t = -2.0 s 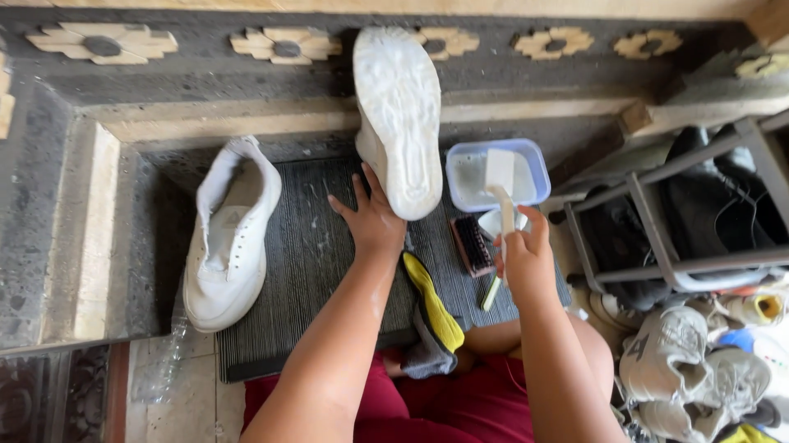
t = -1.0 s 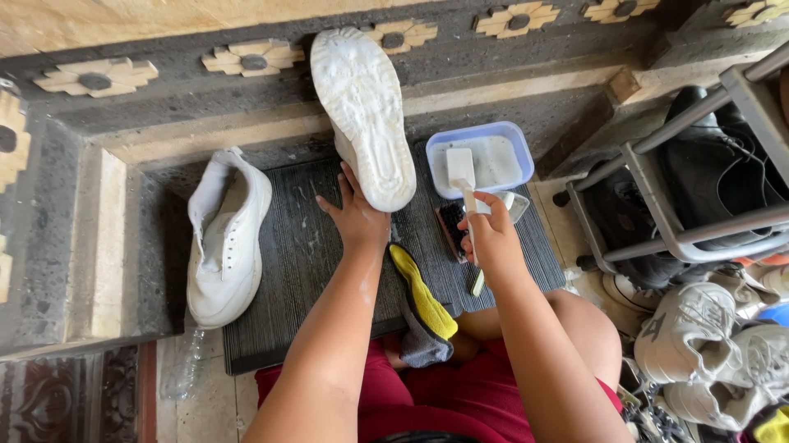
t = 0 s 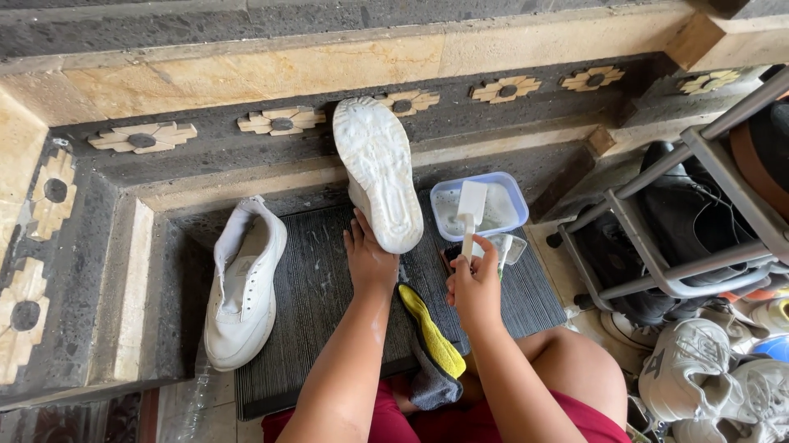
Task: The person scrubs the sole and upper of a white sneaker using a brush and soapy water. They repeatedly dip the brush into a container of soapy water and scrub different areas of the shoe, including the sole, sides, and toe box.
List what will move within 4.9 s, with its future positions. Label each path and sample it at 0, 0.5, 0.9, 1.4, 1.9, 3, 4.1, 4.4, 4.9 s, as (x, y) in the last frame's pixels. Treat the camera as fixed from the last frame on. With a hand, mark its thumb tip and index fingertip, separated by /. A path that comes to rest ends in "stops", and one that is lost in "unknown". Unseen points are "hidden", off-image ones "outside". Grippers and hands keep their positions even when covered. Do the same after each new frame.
white long-handled scrub brush: (470, 221) (468, 229) (471, 229) (475, 230) (464, 223) (371, 208) (409, 274) (423, 270) (392, 177)
left hand: (399, 235)/(356, 211) (401, 239)/(358, 213) (403, 243)/(361, 217) (401, 242)/(360, 215) (401, 242)/(361, 215) (397, 246)/(359, 222) (405, 254)/(370, 215) (402, 246)/(364, 216) (393, 240)/(351, 216)
right hand: (465, 258)/(474, 240) (453, 269)/(466, 250) (455, 271)/(468, 254) (456, 277)/(470, 258) (451, 269)/(463, 248) (402, 264)/(395, 226) (427, 338)/(430, 300) (433, 334)/(442, 296) (415, 227)/(414, 184)

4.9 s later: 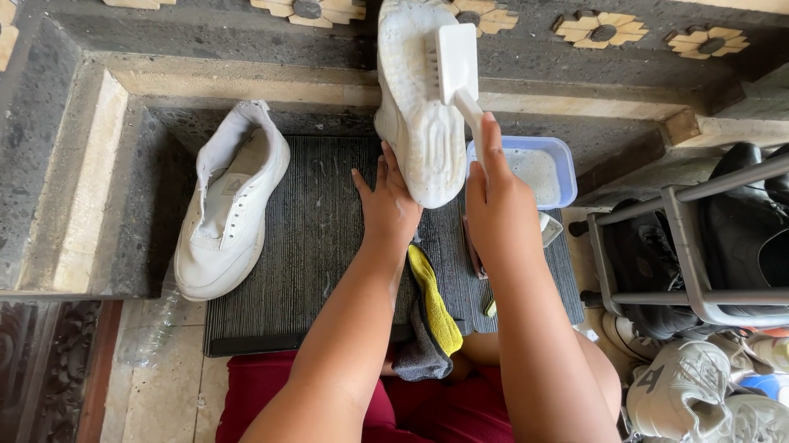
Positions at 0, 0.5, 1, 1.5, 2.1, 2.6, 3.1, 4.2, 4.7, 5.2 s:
white sneaker: (419, 98) (423, 104) (421, 102) (426, 100) (423, 99) (429, 99) (425, 98) (428, 101) (427, 108) (424, 129)
white long-handled scrub brush: (466, 102) (462, 242) (456, 120) (452, 235) (452, 149) (458, 252) (467, 145) (506, 183) (476, 110) (485, 102)
left hand: (427, 183)/(389, 145) (431, 183)/(391, 146) (428, 182)/(392, 145) (438, 185)/(389, 143) (427, 179)/(390, 142) (423, 184)/(394, 143) (433, 182)/(394, 144) (438, 188)/(397, 146) (436, 189)/(397, 148) (424, 211)/(379, 166)
right hand: (478, 169)/(490, 117) (461, 306)/(476, 271) (466, 189)/(478, 145) (457, 296)/(468, 254) (468, 212)/(469, 163) (472, 313)/(474, 275) (471, 214)/(479, 172) (509, 251)/(522, 215) (489, 177)/(496, 127) (506, 160)/(509, 116)

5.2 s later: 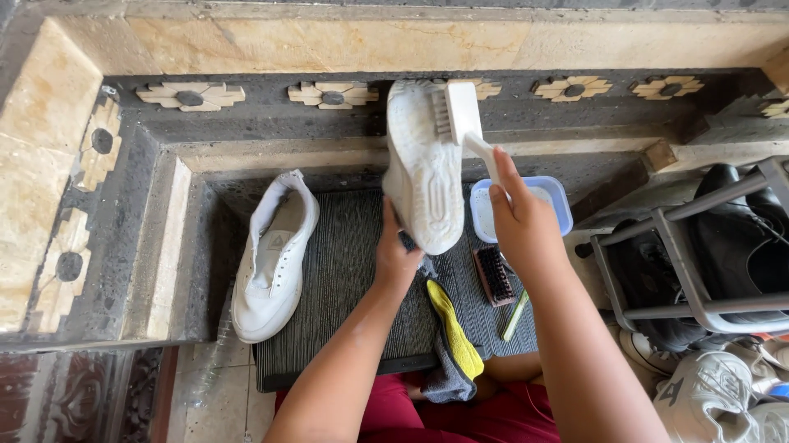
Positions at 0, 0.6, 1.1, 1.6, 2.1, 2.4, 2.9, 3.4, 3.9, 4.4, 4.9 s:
white sneaker: (424, 166) (420, 179) (424, 219) (441, 226) (430, 218) (422, 199) (415, 192) (405, 175) (412, 162) (421, 168) (408, 178)
white long-handled scrub brush: (475, 143) (511, 193) (508, 210) (528, 187) (502, 190) (550, 206) (509, 224) (507, 221) (520, 211) (501, 206) (463, 157)
left hand: (430, 240)/(385, 203) (379, 199)/(385, 216) (387, 217)/(402, 235) (399, 225)/(400, 245) (388, 218)/(401, 231) (386, 215)/(398, 222) (377, 207)/(389, 213) (385, 205)/(388, 218) (415, 212)/(414, 236) (459, 218)/(435, 233) (419, 255)/(357, 215)
right hand: (498, 192)/(498, 153) (531, 255)/(537, 213) (542, 281)/(538, 227) (555, 247)/(554, 197) (537, 251)/(526, 201) (554, 252)/(562, 214) (510, 265)/(521, 239) (516, 263)/(524, 240) (526, 264)/(530, 238) (510, 265)/(516, 234) (477, 214)/(481, 183)

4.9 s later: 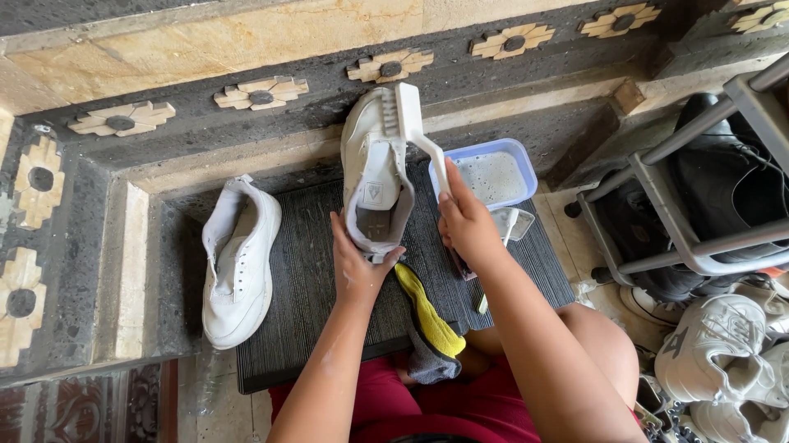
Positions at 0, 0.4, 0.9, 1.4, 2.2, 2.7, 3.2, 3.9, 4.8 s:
white sneaker: (376, 172) (370, 178) (328, 182) (344, 170) (338, 158) (341, 156) (343, 151) (330, 148) (329, 158)
white long-handled scrub brush: (423, 143) (422, 236) (393, 185) (398, 222) (410, 220) (413, 262) (417, 239) (461, 211) (479, 212)
left hand: (401, 247)/(330, 217) (392, 245)/(350, 204) (349, 246)/(331, 238) (395, 232)/(367, 217) (375, 223)/(365, 208) (368, 223)/(364, 205) (387, 223)/(350, 192) (371, 237)/(320, 215) (481, 241)/(451, 215)
right hand: (446, 197)/(447, 165) (435, 300)/(445, 264) (425, 255)/(426, 211) (421, 288)/(424, 248) (424, 285)/(436, 244) (424, 328)/(436, 296) (427, 292)/(429, 263) (474, 272)/(482, 234) (494, 263)/(495, 230)

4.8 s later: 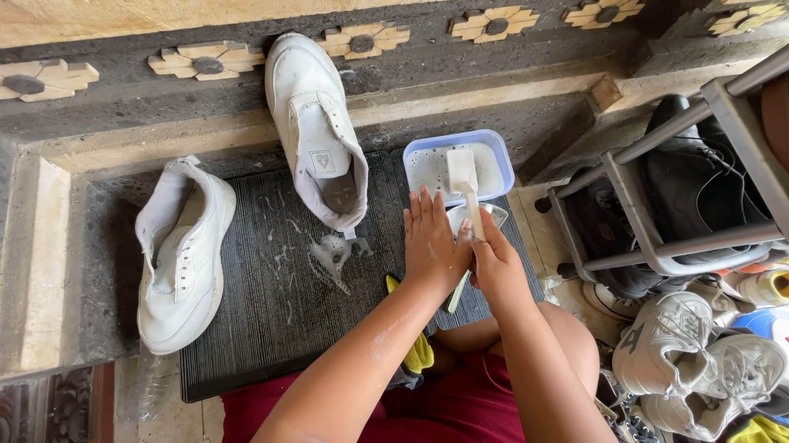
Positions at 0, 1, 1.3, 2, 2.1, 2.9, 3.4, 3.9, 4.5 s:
white sneaker: (314, 130) (314, 130) (314, 130) (314, 130) (314, 130) (350, 149) (348, 160) (348, 156) (365, 128)
white long-handled scrub brush: (469, 193) (446, 187) (447, 179) (447, 154) (429, 129) (360, 119) (359, 135) (354, 167) (365, 187)
blue plastic tub of soapy water: (457, 167) (444, 158) (447, 155) (435, 168) stops
left hand: (469, 223)/(438, 196) (416, 192)/(417, 202) (419, 196)/(422, 182) (422, 216)/(422, 201) (397, 223)/(382, 203) (379, 225)/(299, 190) (363, 240)/(310, 210) (338, 221)/(306, 200) (361, 216)/(324, 179)
right hand: (482, 245)/(482, 213) (465, 234)/(466, 206) (473, 226)/(475, 203) (465, 205)/(441, 195) (454, 193)/(430, 174) (401, 194)/(396, 163) (396, 213)/(393, 174) (388, 250)/(389, 201) (405, 266)/(396, 223)

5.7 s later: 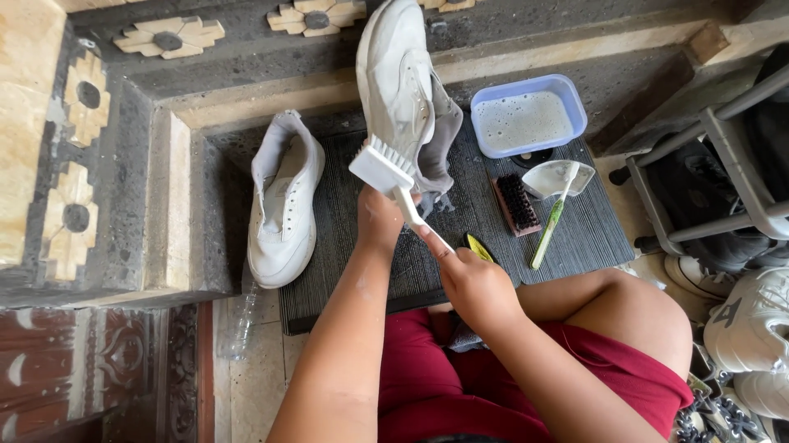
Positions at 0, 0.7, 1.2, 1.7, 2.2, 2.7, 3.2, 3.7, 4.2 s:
white sneaker: (404, 101) (408, 82) (395, 99) (391, 90) (388, 97) (387, 101) (376, 108) (378, 108) (351, 107)
white long-handled scrub brush: (402, 197) (414, 151) (480, 161) (459, 156) (460, 149) (426, 148) (454, 160) (450, 201) (450, 224)
left hand: (405, 187)/(374, 159) (467, 151)/(399, 121) (452, 162)/(397, 133) (443, 171)/(374, 139) (451, 164)/(372, 134) (444, 173)/(369, 143) (428, 175)/(357, 147) (420, 175)/(365, 133) (319, 156)/(361, 112)
right hand: (449, 266)/(426, 231) (465, 255)/(451, 216) (487, 267)/(509, 214) (463, 247)/(491, 196) (456, 253)/(483, 211) (440, 253)/(448, 219) (468, 250)/(482, 219) (460, 283)/(479, 253) (437, 311)/(471, 267)

